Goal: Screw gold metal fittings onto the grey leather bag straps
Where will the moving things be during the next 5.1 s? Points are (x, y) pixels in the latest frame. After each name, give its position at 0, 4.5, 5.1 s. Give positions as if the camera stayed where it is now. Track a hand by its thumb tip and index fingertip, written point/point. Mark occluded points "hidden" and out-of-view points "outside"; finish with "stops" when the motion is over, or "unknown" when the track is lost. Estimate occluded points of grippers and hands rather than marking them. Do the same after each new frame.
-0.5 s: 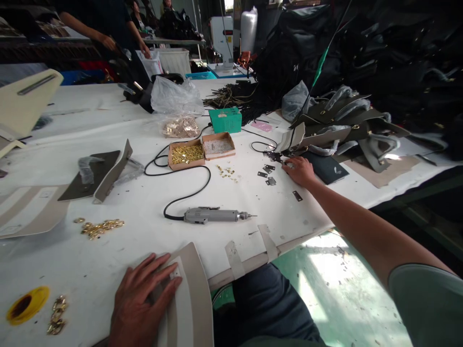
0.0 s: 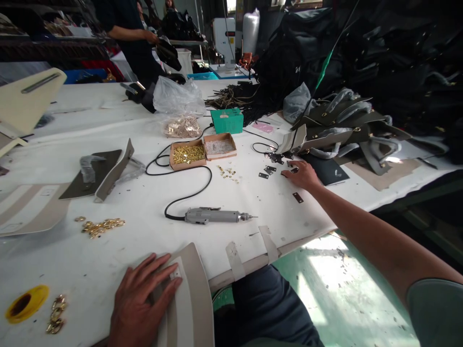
small dark metal plate: (298, 198) (296, 195) (285, 177)
right hand: (282, 172)/(288, 165) (300, 200)/(296, 193) (285, 173)/(290, 176)

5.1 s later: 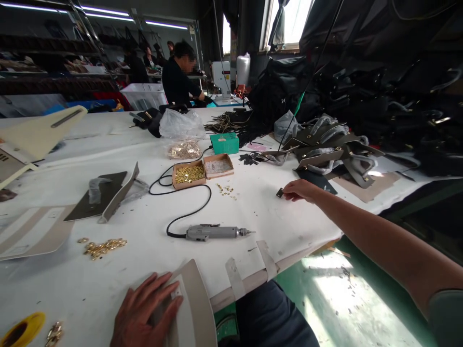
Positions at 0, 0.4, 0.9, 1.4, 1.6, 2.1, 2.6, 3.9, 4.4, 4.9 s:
left hand: (174, 300)/(175, 285) (177, 299)/(178, 286) (177, 300)/(179, 289) (179, 303)/(180, 292) (178, 303)/(180, 291) (176, 304)/(178, 292) (175, 304)/(178, 293) (194, 297)/(193, 280) (190, 302)/(190, 286) (183, 308)/(180, 295)
right hand: (280, 189)/(284, 192) (271, 179)/(272, 181) (290, 225)/(291, 224) (289, 224)/(292, 224) (288, 223)/(291, 223) (291, 224)/(291, 227) (250, 210)/(251, 208) unknown

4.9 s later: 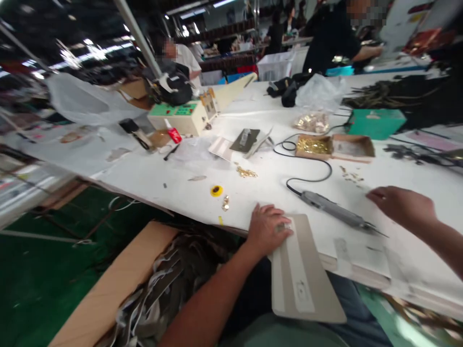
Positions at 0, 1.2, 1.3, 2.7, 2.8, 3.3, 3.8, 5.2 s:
grey leather bag panel with beige backing: (298, 265) (303, 269) (303, 277) (302, 267) (302, 266) (303, 270) (302, 268) (318, 279)
grey electric screwdriver: (337, 211) (337, 211) (337, 211) (334, 198) (340, 188) (331, 197) (329, 200) (326, 211)
left hand: (294, 233)/(291, 225) (294, 232)/(293, 224) (292, 231)/(292, 224) (294, 233)/(293, 225) (294, 232)/(294, 225) (296, 233)/(294, 225) (296, 233)/(293, 224) (292, 238)/(288, 213)
right hand: (365, 187)/(367, 191) (294, 227)/(293, 232) (293, 227)/(292, 231) (334, 208)/(333, 203) (342, 197)/(332, 197) (297, 201)/(309, 213) (293, 206)/(302, 214) (322, 214)/(321, 202)

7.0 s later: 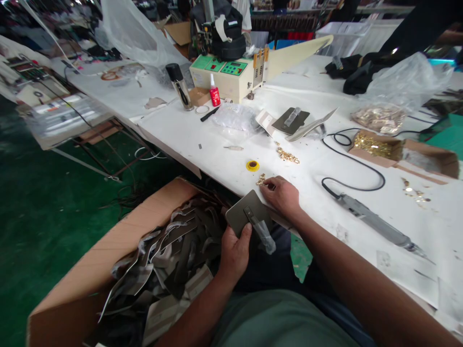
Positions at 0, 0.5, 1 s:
grey leather bag panel with beige backing: (253, 217) (274, 224) (308, 236)
gold metal fitting: (264, 183) (280, 220) (317, 241)
left hand: (250, 222)/(248, 215) (274, 234)/(273, 219) (309, 250)/(307, 237)
right hand: (264, 186)/(264, 187) (279, 224)/(280, 224) (321, 246)/(314, 240)

